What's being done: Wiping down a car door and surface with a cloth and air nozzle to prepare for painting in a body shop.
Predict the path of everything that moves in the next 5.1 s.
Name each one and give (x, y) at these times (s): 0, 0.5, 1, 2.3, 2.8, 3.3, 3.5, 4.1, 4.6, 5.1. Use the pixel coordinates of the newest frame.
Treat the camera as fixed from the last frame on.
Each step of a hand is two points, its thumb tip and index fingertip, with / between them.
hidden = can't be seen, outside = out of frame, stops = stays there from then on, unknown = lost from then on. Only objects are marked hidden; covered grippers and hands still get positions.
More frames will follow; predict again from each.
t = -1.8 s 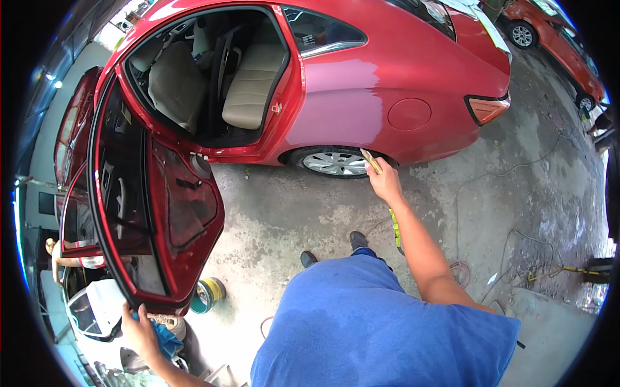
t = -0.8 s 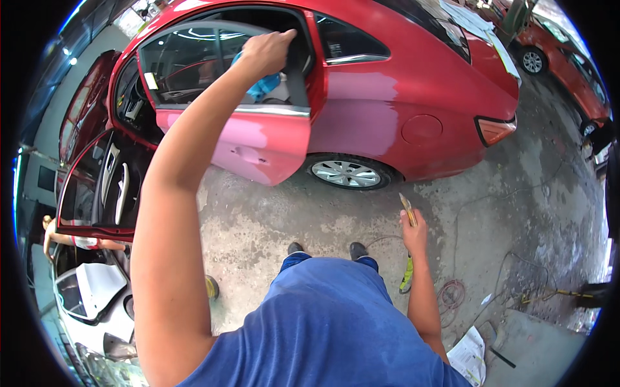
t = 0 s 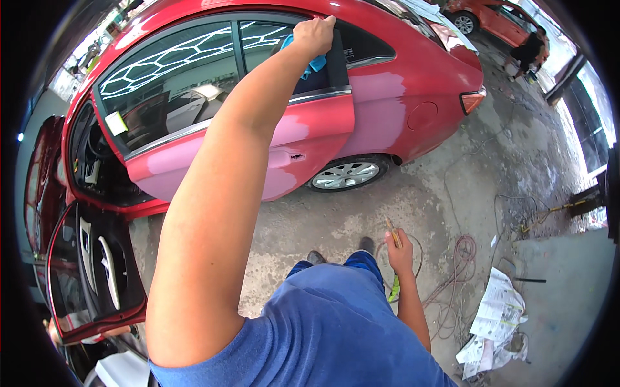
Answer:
red rear car door with sanded pink patches: (201, 121) (197, 119) (255, 106) (234, 126) stops
blue cloth: (312, 64) (304, 56) (292, 65) (200, 313) (203, 320) (205, 290) (201, 278) (193, 277) (166, 249) (144, 178)
brass air nozzle with hose: (394, 233) (371, 218) (356, 187) (368, 99) (352, 93) (313, 99) (252, 119) (180, 143) (150, 156) (157, 162)
left hand: (324, 33)/(327, 24) (313, 28)/(317, 19) (305, 37)/(308, 19) (187, 317)/(193, 310) (189, 311)/(199, 305) (188, 290)/(197, 285) (183, 278)/(192, 273) (183, 280)/(186, 274) (156, 253)/(163, 244) (129, 180)/(135, 172)
right hand: (388, 234)/(390, 237) (366, 219)/(371, 222) (351, 189)/(357, 193) (361, 93)/(358, 101) (345, 92)/(346, 99) (307, 101)/(309, 108) (247, 122)/(249, 129) (175, 148)/(180, 150) (147, 161)/(154, 165) (154, 166)/(161, 170)

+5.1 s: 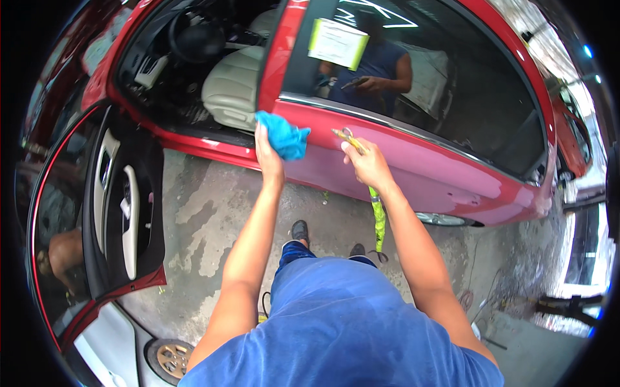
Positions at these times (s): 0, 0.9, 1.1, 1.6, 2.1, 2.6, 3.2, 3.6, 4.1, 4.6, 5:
blue cloth: (284, 136) (389, 143) (289, 117) (402, 154) (498, 175) (352, 122) (260, 209) (254, 173) (271, 126) (287, 106) (274, 141)
brass air nozzle with hose: (351, 141) (447, 194) (418, 193) (456, 216) (500, 227) (444, 198) (339, 130) (300, 117) (303, 117) (303, 104) (291, 101)
left hand: (259, 128)/(263, 117) (413, 145)/(402, 126) (290, 114)/(270, 112) (417, 160)/(413, 140) (499, 197)/(505, 191) (366, 122)/(340, 107) (246, 207)/(249, 203) (247, 166)/(244, 165) (276, 119)/(273, 115) (279, 102)/(281, 100) (266, 139)/(263, 137)
right hand: (345, 144)/(349, 154) (447, 199)/(444, 202) (414, 198)/(410, 198) (455, 217)/(452, 217) (498, 229)/(493, 232) (442, 200)/(439, 203) (333, 132)/(337, 142) (293, 120)/(303, 125) (296, 120)/(306, 126) (296, 108)/(305, 115) (286, 107)/(299, 106)

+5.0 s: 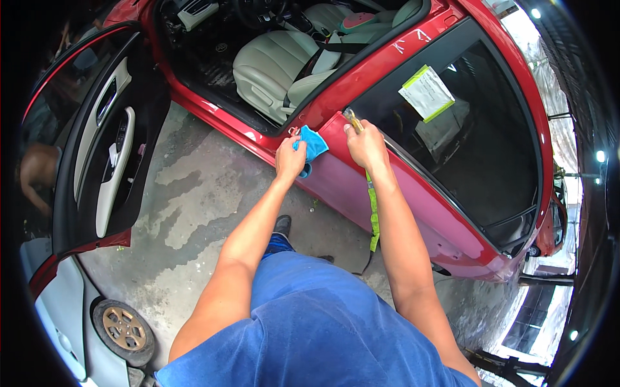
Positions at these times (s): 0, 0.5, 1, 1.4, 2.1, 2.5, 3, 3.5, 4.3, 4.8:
blue cloth: (310, 146) (335, 123) (327, 126) (339, 116) (361, 153) (431, 206) (475, 234) (404, 194) (446, 247) (451, 249)
brass air nozzle with hose: (354, 121) (361, 121) (364, 130) (372, 145) (431, 213) (461, 251) (474, 281) (436, 274) (448, 278) (449, 290)
left hand: (304, 141)/(299, 136) (333, 124)/(332, 114) (349, 131)/(346, 120) (344, 112)/(341, 106) (376, 165)/(379, 152) (437, 217)/(444, 206) (473, 252)/(481, 246) (405, 202)/(407, 185) (445, 237)/(447, 240) (443, 257)/(451, 256)
right hand: (349, 125)/(356, 128) (354, 127)/(360, 132) (359, 133)/(365, 135) (367, 149)/(369, 154) (427, 215)/(428, 218) (460, 250)/(458, 253) (475, 280)/(470, 282) (436, 275)/(434, 275) (448, 277)/(442, 279) (448, 290)/(443, 290)

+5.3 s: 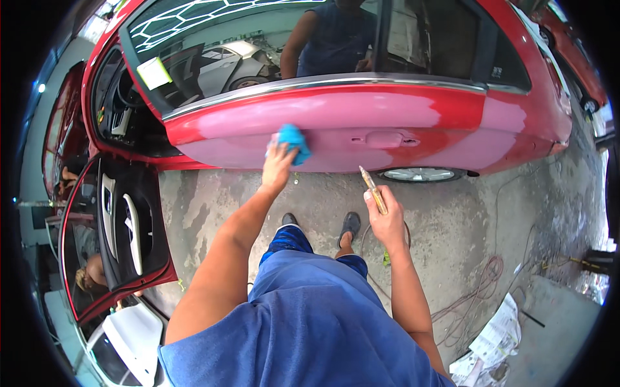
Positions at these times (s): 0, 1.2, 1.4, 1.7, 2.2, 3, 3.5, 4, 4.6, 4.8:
blue cloth: (292, 144) (200, 116) (186, 133) (185, 128) (202, 195) (178, 222) (191, 215) (201, 168) (301, 130) (364, 132)
brass air nozzle with hose: (374, 191) (239, 168) (236, 186) (211, 182) (176, 149) (208, 178) (215, 185) (226, 199) (236, 212) (238, 208)
left hand: (286, 161)/(294, 143) (210, 113)/(198, 113) (191, 126)/(183, 126) (194, 131)/(184, 126) (195, 186)/(201, 183) (174, 212)/(177, 212) (186, 205)/(191, 204) (195, 170)/(205, 161) (288, 142)/(310, 143) (348, 146)/(367, 148)
right hand: (367, 193)/(373, 195) (233, 174)/(241, 175) (229, 188)/(237, 188) (206, 186)/(214, 186) (172, 153)/(180, 154) (206, 180)/(212, 180) (209, 186)/(216, 188) (223, 202)/(230, 204) (231, 213)/(237, 217) (234, 207)/(239, 211)

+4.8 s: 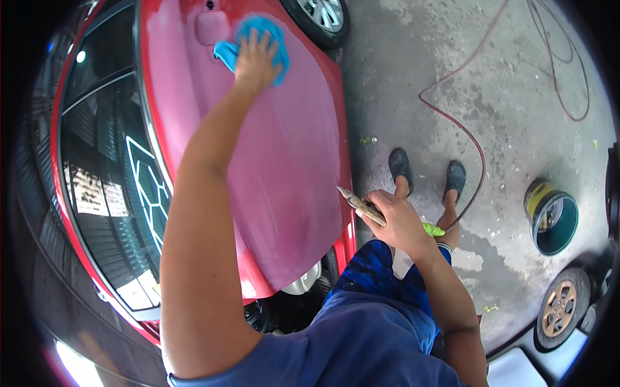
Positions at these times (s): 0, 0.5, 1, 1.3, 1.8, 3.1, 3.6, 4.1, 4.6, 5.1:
blue cloth: (254, 48) (300, 170) (335, 215) (322, 150) (338, 209) (315, 80) (233, 6) (323, 204) (277, 122) (235, 146)
brass air nozzle with hose: (362, 206) (371, 221) (384, 218) (385, 215) (382, 211) (379, 185) (364, 195) (371, 223) (351, 219) (374, 260)
left hand: (279, 62)/(276, 40) (305, 182)/(312, 164) (342, 223)/(344, 215) (324, 156)/(327, 144) (338, 212)/(342, 201) (320, 99)/(323, 83) (265, 15)/outside (319, 214)/(326, 201) (285, 145)/(290, 119) (246, 166)/(248, 139)
right hand: (361, 213)/(368, 205) (372, 230)/(378, 220) (386, 225)/(391, 215) (386, 223)/(392, 213) (386, 218)/(391, 209) (379, 193)/(383, 186) (367, 204)/(374, 193) (373, 232)/(380, 221) (351, 230)/(359, 220) (373, 271)/(381, 260)

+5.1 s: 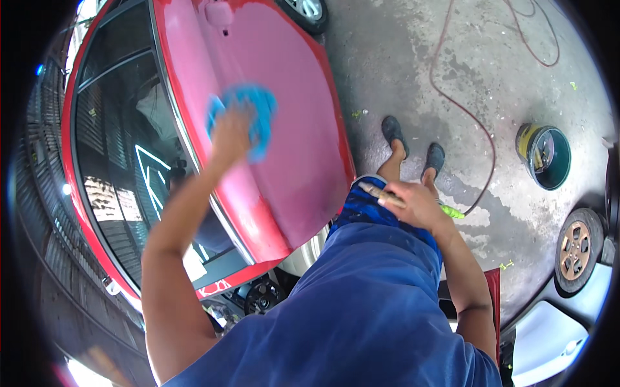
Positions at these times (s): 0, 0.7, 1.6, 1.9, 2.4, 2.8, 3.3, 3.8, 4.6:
blue cloth: (243, 119) (295, 210) (343, 166) (338, 135) (340, 159) (341, 194) (340, 121) (344, 174) (278, 240)
brass air nozzle with hose: (382, 194) (367, 228) (379, 215) (380, 211) (374, 202) (369, 175) (371, 150) (373, 180) (357, 230)
left hand: (255, 136)/(254, 111) (302, 230)/(305, 209) (352, 181)/(352, 174) (343, 153)/(343, 143) (348, 174)/(347, 170) (342, 208)/(341, 205) (338, 139)/(336, 134) (345, 190)/(346, 182) (294, 254)/(288, 241)
right hand: (383, 204)/(389, 195) (369, 234)/(376, 224) (381, 219)/(387, 211) (384, 220)/(387, 208) (380, 206)/(383, 202) (370, 178)/(372, 176) (369, 153)/(371, 151) (375, 184)/(379, 183) (358, 235)/(363, 227)

